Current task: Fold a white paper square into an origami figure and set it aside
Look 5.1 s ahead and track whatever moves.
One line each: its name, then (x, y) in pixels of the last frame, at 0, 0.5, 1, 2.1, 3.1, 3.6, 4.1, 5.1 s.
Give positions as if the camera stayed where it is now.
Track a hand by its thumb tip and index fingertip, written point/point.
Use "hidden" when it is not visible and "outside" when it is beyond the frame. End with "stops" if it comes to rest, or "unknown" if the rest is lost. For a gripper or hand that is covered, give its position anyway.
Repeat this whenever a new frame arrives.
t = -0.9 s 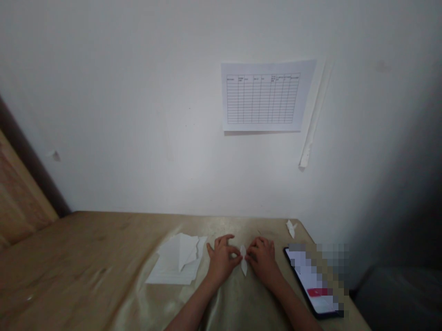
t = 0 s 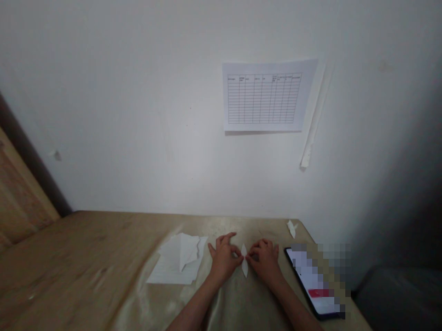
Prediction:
small folded white origami paper: (244, 260) (244, 261) (244, 261) (244, 261) (243, 255) (253, 246) (247, 250) (246, 260)
left hand: (241, 259)/(242, 259) (241, 259)/(240, 252) (242, 259)/(242, 257) (241, 259)/(242, 241) (240, 257)/(240, 254) (238, 251)/(241, 246) (239, 253)/(240, 250) (241, 262)/(243, 257)
right hand: (248, 256)/(248, 258) (248, 257)/(249, 253) (247, 256)/(246, 257) (248, 258)/(244, 245) (248, 255)/(246, 255) (257, 248)/(254, 249) (251, 254)/(248, 257) (252, 258)/(245, 256)

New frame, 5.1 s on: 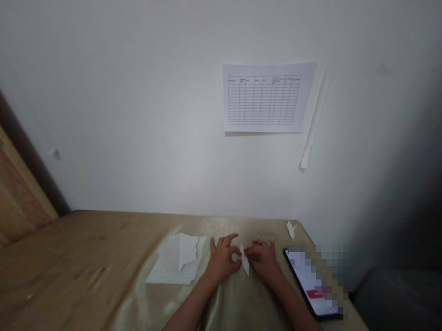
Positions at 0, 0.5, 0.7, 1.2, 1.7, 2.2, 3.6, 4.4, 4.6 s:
small folded white origami paper: (245, 260) (244, 259) (244, 257) (244, 254) (243, 251) stops
left hand: (240, 263)/(242, 258) (240, 266)/(243, 258) (241, 267)/(244, 258) (242, 260)/(243, 260) (240, 256)/(241, 257) (240, 256)/(241, 258) (242, 256)/(244, 252) (241, 256)/(242, 242) (239, 254)/(239, 241)
right hand: (251, 259)/(243, 256) (251, 258)/(244, 256) (251, 258)/(244, 256) (250, 259)/(245, 257) (247, 255)/(245, 256) (247, 254)/(247, 256) (247, 254)/(246, 254) (248, 256)/(245, 245) (248, 255)/(246, 248)

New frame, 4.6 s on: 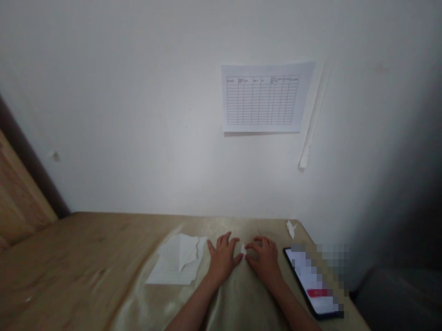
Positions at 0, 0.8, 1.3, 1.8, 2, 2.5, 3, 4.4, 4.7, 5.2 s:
left hand: (240, 254)/(239, 241) (241, 256)/(244, 247) (240, 255)/(242, 242) (240, 255)/(243, 239) (240, 255)/(244, 240) (239, 257)/(239, 250) (238, 254)/(240, 250) (242, 253)/(244, 248) stops

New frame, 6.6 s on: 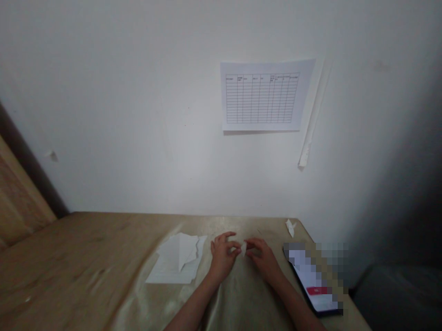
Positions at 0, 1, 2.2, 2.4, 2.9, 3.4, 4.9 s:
left hand: (239, 251)/(241, 250) (240, 251)/(242, 250) (242, 253)/(243, 254) (242, 255)/(242, 257) (241, 256)/(243, 252) (242, 257)/(245, 252) (241, 260)/(244, 257)
right hand: (249, 252)/(245, 243) (247, 250)/(246, 248) (250, 251)/(252, 247) (250, 253)/(252, 249) (248, 255)/(248, 255) stops

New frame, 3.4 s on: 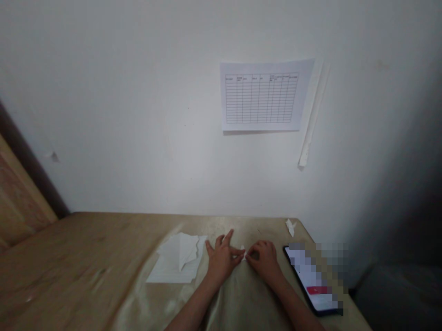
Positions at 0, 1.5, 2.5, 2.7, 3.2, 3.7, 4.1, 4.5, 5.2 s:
left hand: (242, 257)/(245, 252) (242, 260)/(244, 257) (243, 257)/(243, 246) (243, 259)/(242, 246) (243, 260)/(244, 257) (243, 260)/(243, 246) stops
right hand: (248, 256)/(248, 256) (248, 255)/(249, 256) (248, 255)/(248, 256) (248, 255)/(248, 256) (248, 255)/(248, 256) (248, 255)/(248, 256) (249, 256)/(248, 256) (248, 256)/(248, 254) (249, 257)/(245, 245)

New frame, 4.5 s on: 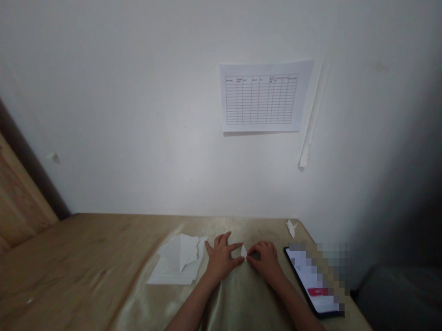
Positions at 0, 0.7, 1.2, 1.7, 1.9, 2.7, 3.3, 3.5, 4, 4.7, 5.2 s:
left hand: (243, 261)/(242, 245) (242, 260)/(244, 244) (242, 259)/(242, 254) (241, 258)/(242, 256) (241, 257)/(242, 256) stops
right hand: (249, 257)/(249, 255) (250, 258)/(246, 246) (250, 257)/(247, 252) (250, 256)/(247, 256) (250, 256)/(247, 257) (251, 262)/(244, 262) stops

